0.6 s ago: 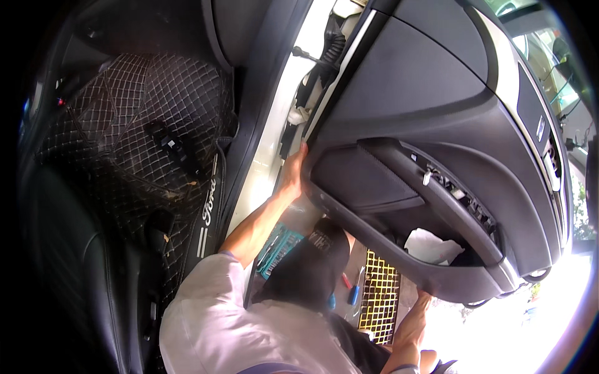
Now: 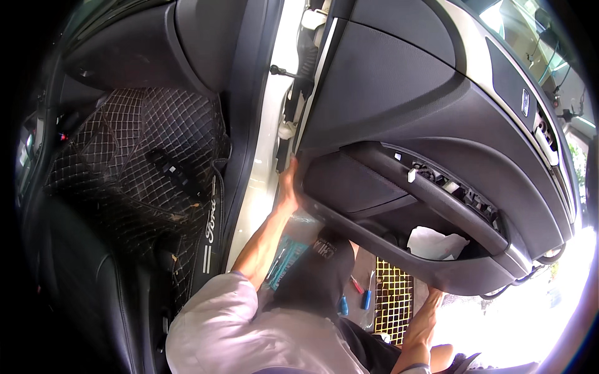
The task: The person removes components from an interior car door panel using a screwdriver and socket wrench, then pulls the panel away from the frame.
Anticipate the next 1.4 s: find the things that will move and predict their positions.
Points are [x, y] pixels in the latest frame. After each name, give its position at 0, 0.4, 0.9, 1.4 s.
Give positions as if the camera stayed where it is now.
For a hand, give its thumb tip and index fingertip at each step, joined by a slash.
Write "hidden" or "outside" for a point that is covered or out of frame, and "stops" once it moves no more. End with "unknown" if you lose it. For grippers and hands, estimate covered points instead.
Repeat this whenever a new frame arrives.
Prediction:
dark gray car door trim panel: [442, 161] [438, 155] [433, 181] [451, 178]
left hand: [290, 160]/[302, 162] [291, 156]/[304, 160] [250, 195]/[263, 202] [254, 194]/[264, 189]
right hand: [454, 269]/[446, 259] [457, 267]/[449, 257] [453, 289]/[446, 278] [459, 292]/[455, 279]

